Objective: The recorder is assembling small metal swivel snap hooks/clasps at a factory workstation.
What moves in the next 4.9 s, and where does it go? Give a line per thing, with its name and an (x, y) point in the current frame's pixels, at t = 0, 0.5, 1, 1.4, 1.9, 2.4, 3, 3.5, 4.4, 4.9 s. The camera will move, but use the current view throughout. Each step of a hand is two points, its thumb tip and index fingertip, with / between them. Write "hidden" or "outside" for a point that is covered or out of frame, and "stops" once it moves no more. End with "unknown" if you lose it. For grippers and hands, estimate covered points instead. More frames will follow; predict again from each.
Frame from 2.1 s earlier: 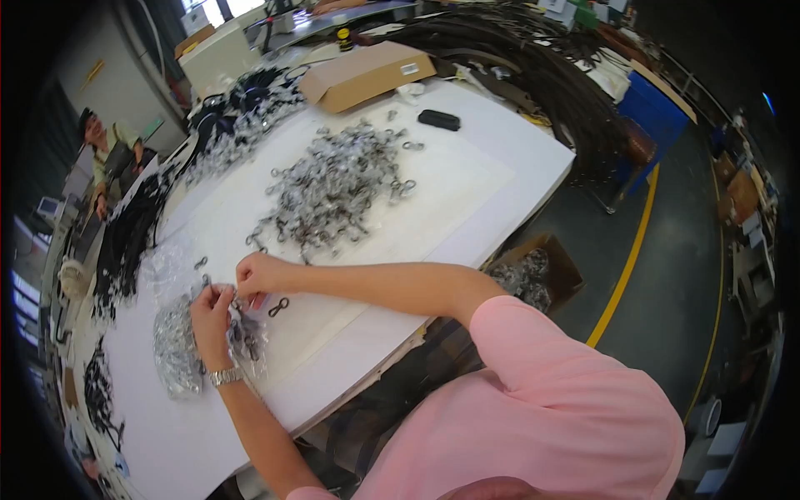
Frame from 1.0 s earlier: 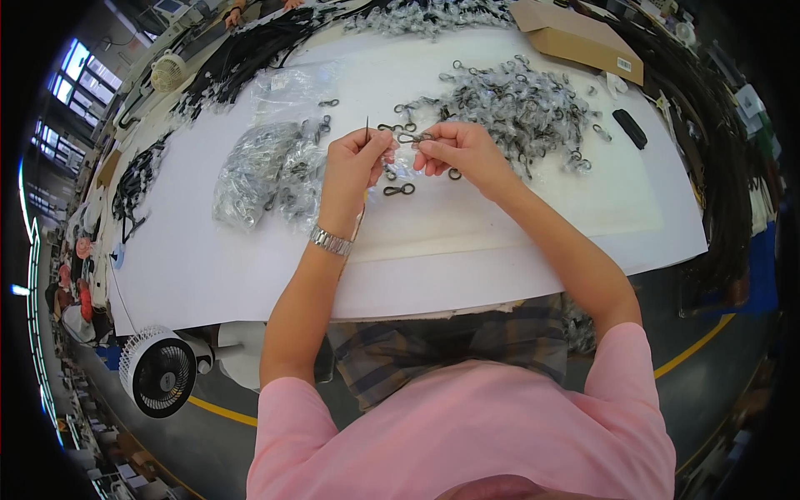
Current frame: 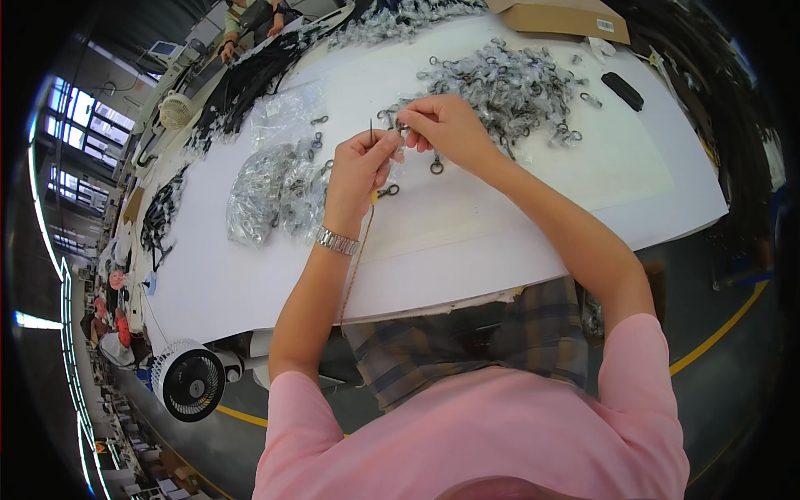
yellow-handled awl with cord: (372, 142) (392, 144) (378, 135) (383, 136) (389, 143) (377, 137) (361, 142) (379, 142) (369, 129) (332, 145)
metal snap hook with plastic sleeve: (401, 129) (418, 134) (405, 129) (409, 126) (417, 134) (400, 128) (399, 123) (403, 127) (398, 131) (384, 151)
left hand: (394, 133)/(399, 147) (411, 137)/(424, 145) (400, 129)/(408, 132) (408, 135)/(414, 135) (415, 140)/(417, 136) (402, 133)/(403, 129) (389, 128)/(392, 119) (402, 130)/(398, 117) (391, 127)/(393, 131) (352, 134)/(359, 126)
right hand: (404, 115)/(404, 128) (419, 109)/(427, 115) (409, 113)/(402, 122) (417, 105)/(403, 115) (418, 107)/(404, 119) (435, 92)/(414, 103) (427, 97)/(406, 109) (417, 110)/(397, 117) (407, 142)/(412, 146) (396, 155)/(400, 165)

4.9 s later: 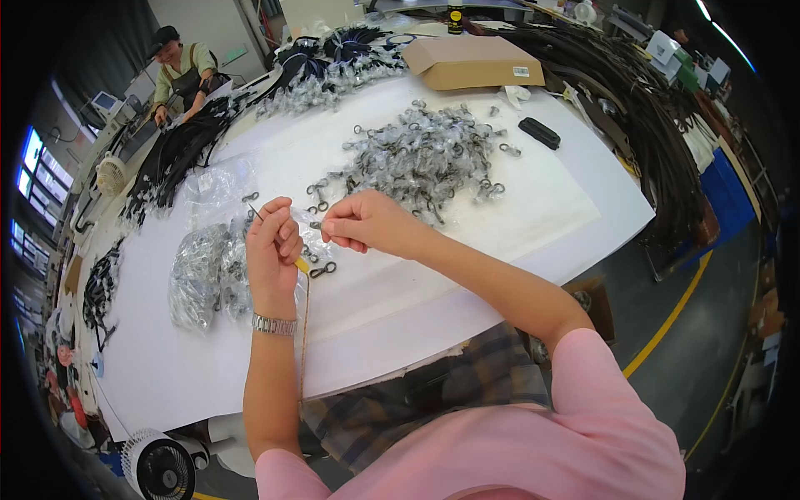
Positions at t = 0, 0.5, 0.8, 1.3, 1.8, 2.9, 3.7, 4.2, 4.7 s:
yellow-handled awl with cord: (265, 222) (309, 232) (306, 234) (289, 240) (274, 246) (271, 205) (311, 217) (303, 210) (310, 212)
metal snap hook with plastic sleeve: (316, 226) (318, 211) (319, 210) (334, 194) hidden hidden hidden hidden hidden
metal snap hook with plastic sleeve: hidden hidden hidden hidden hidden (322, 230) (343, 227) (333, 216) (346, 228)
left hand: (283, 209)/(289, 201) (312, 219)/(330, 226) (309, 216)/(329, 213) (320, 209)/(329, 192) (274, 203)/(287, 196) (276, 194)/(286, 197) (332, 215)/(333, 230) (324, 209)/(325, 229) (327, 210)/(325, 213)
right hand: (328, 229)/(333, 238) (329, 211)/(329, 228) (333, 211)/(332, 221) (337, 203)/(339, 214) (378, 137)/(369, 145) (334, 231)/(337, 222) (341, 209)/(348, 216) (337, 228)/(342, 235) (337, 220)/(337, 235)

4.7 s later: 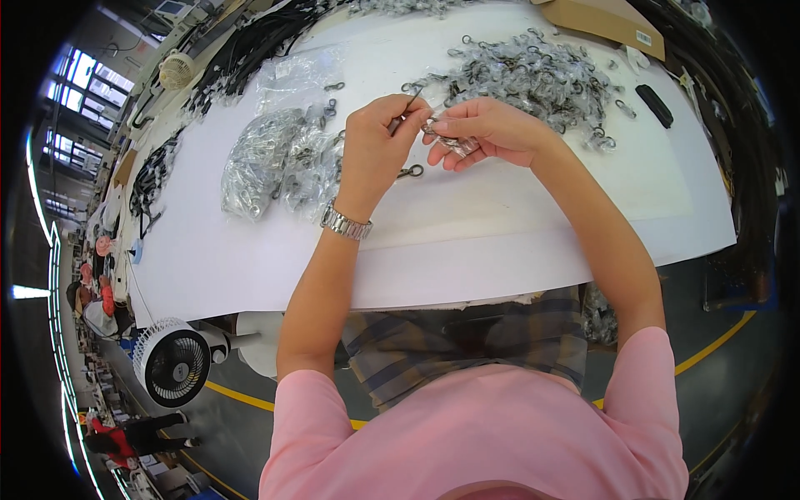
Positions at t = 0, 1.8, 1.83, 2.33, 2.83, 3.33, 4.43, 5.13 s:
yellow-handled awl with cord: (406, 109) (398, 118) (397, 117) (406, 114) (399, 112) (380, 113) (395, 113) (393, 113)
metal snap hook with plastic sleeve: (444, 135) (435, 106) (435, 105) (437, 101) (426, 104) (427, 98) (437, 101) (435, 101)
left hand: (428, 110)/(423, 114) (433, 113)/(442, 123) (429, 110)/(439, 120) (438, 109)/(446, 119) (428, 108)/(435, 116) (417, 102)/(418, 91) (431, 107)/(427, 88) (427, 107)/(428, 87)
right hand: (436, 124)/(432, 141) (445, 87)/(424, 101) (443, 89)/(424, 102) (451, 81)/(427, 93) (469, 75)/(446, 83) (459, 80)/(436, 85) (464, 75)/(434, 80) (466, 74)/(435, 78)

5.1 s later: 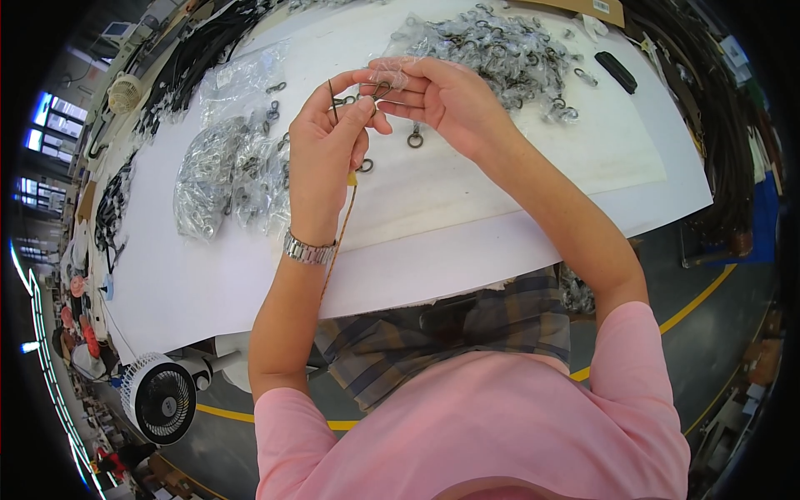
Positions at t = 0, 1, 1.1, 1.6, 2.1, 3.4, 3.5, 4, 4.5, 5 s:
yellow-handled awl with cord: (335, 110) (333, 99) (329, 103) (355, 101) (307, 101) (301, 82) (255, 84) (290, 72) (313, 88) (337, 106)
metal snap hook with plastic sleeve: (380, 91) (381, 122) (376, 125) (378, 105) (375, 109) hidden hidden hidden hidden hidden
metal snap hook with plastic sleeve: hidden hidden hidden hidden hidden hidden hidden hidden (384, 104) (371, 127)
left hand: (371, 99)/(371, 76) (361, 92)/(374, 95) (363, 100)/(367, 106) (368, 95)/(368, 106) (329, 86)/(335, 81) (308, 86)/(327, 78) (267, 86)/(286, 76) (291, 77)/(312, 76) (371, 100)/(370, 101) (363, 103)/(361, 113)
right hand: (412, 58)/(378, 67) (374, 102)/(356, 106) (369, 109)/(356, 114) (390, 111)/(383, 105) (389, 107)/(391, 122) (432, 34)/(412, 46) (418, 36)/(396, 47) (346, 139)/(351, 131) (390, 104)/(386, 110) (372, 120)/(370, 136)

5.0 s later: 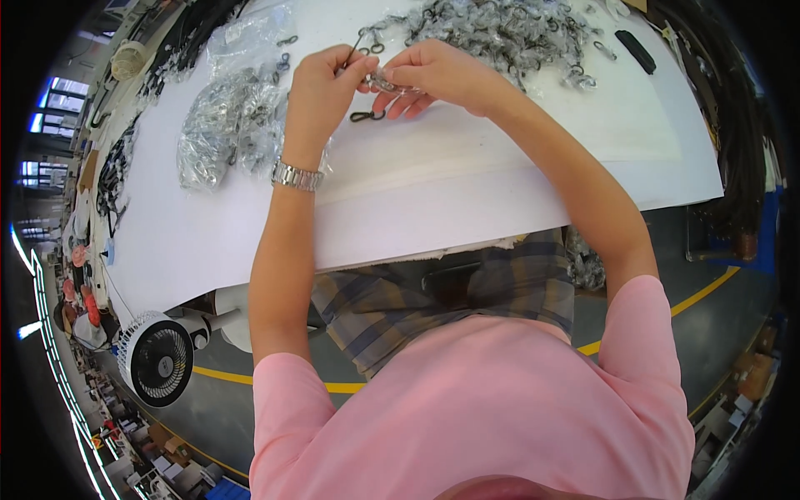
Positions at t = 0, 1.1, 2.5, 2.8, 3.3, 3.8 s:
yellow-handled awl with cord: (348, 61) (371, 64) (356, 72) (355, 70) (357, 61) (331, 70)
metal snap hook with plastic sleeve: (381, 82) (410, 83) (397, 60) (395, 59) (383, 62) (386, 53)
left hand: (374, 58)/(372, 69) (385, 69)/(381, 83) (390, 68)/(398, 68) (388, 66)/(395, 61) (388, 64)/(390, 63) (374, 55)/(375, 56)
right hand: (383, 75)/(380, 91) (401, 71)/(400, 86) (409, 23)/(382, 35) (404, 32)/(385, 44) (427, 15)/(408, 24) (414, 22)/(396, 33)

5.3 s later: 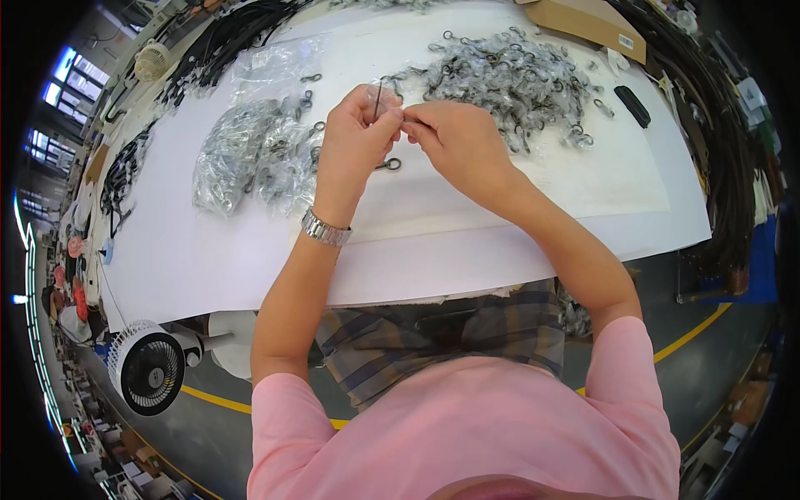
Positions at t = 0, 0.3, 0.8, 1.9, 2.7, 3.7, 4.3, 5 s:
yellow-handled awl with cord: (376, 107) (323, 99) (367, 140) (309, 75) (337, 95) (345, 93) (375, 108) (390, 107)
metal snap hook with plastic sleeve: hidden hidden hidden (327, 186) (375, 130) (393, 100) (411, 101) (410, 105)
left hand: (404, 107)/(403, 108) (353, 84)/(366, 82) (394, 125)/(423, 102) (315, 77)/(332, 71) (352, 91)/(353, 105) (374, 102)/(375, 108) (401, 107)/(406, 112) (409, 109)/(417, 125)
right hand: (413, 123)/(407, 107) (409, 115)/(407, 121) (417, 107)/(419, 122) (353, 181)/(345, 168) (380, 105)/(374, 112) (395, 106)/(395, 80) (418, 84)/(415, 86) (419, 89)/(405, 105)

